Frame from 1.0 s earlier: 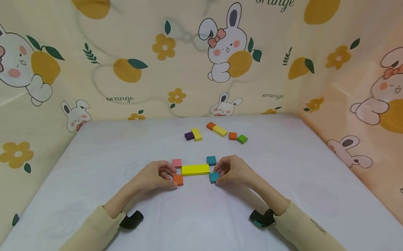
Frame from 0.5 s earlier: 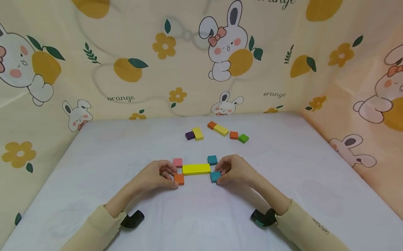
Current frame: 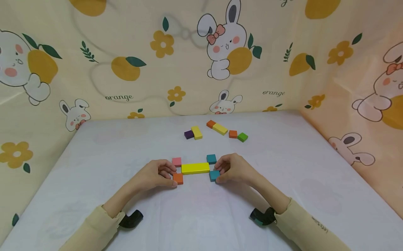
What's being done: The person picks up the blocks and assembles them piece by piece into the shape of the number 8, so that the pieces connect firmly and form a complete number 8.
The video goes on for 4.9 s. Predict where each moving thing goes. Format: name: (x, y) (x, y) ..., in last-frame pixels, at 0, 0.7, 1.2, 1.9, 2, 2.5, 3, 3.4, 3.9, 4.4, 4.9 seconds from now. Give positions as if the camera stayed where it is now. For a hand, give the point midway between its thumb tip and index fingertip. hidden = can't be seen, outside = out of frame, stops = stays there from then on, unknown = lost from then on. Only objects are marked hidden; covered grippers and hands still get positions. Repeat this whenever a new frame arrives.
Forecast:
left hand: (180, 177) (180, 177) (181, 178) (179, 150) (180, 146) (184, 135) (188, 133) (190, 134) stops

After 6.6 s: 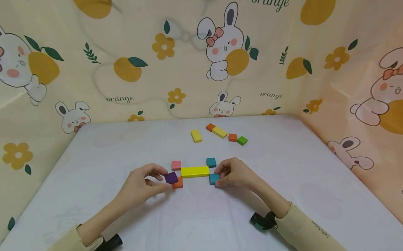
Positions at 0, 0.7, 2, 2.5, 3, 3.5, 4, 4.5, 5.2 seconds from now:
purple square block: (171, 178) (173, 197) (182, 192) stops
left hand: (172, 180) (175, 199) (183, 195) (178, 174) (177, 173) (179, 178) stops

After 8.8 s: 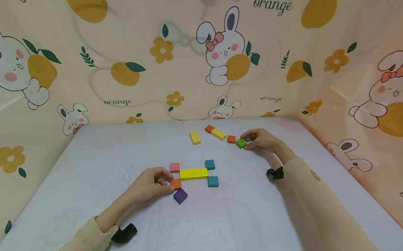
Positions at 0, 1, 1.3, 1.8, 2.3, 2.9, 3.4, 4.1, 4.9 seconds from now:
green square block: (241, 143) (241, 144) (242, 144) (239, 145) (218, 175) (216, 193) (213, 195) (211, 192) (210, 192)
right hand: (246, 143) (246, 144) (247, 144) (244, 145) (225, 175) (222, 192) (221, 194) (218, 193) (217, 194)

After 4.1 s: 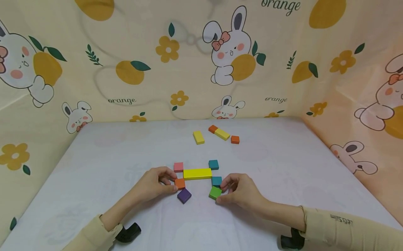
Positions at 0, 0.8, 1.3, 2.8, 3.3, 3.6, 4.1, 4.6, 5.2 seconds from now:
right hand: (223, 194) (221, 195) (221, 195) (227, 153) (230, 136) stops

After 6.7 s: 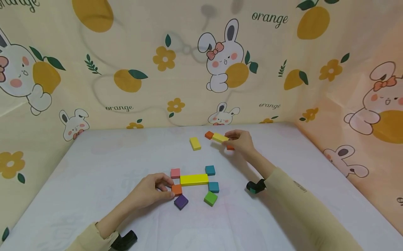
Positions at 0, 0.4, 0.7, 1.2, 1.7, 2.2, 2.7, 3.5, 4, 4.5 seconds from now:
pale yellow rectangular block: (220, 139) (217, 145) (212, 150) (201, 179) (202, 186) (202, 194) (197, 201) (195, 208) stops
left hand: (178, 189) (178, 189) (178, 189) (178, 189) (177, 189) (177, 189) (177, 189) (177, 189) (178, 188) (184, 199)
right hand: (228, 139) (224, 146) (220, 152) (210, 179) (210, 184) (210, 193) (205, 200) (202, 208) stops

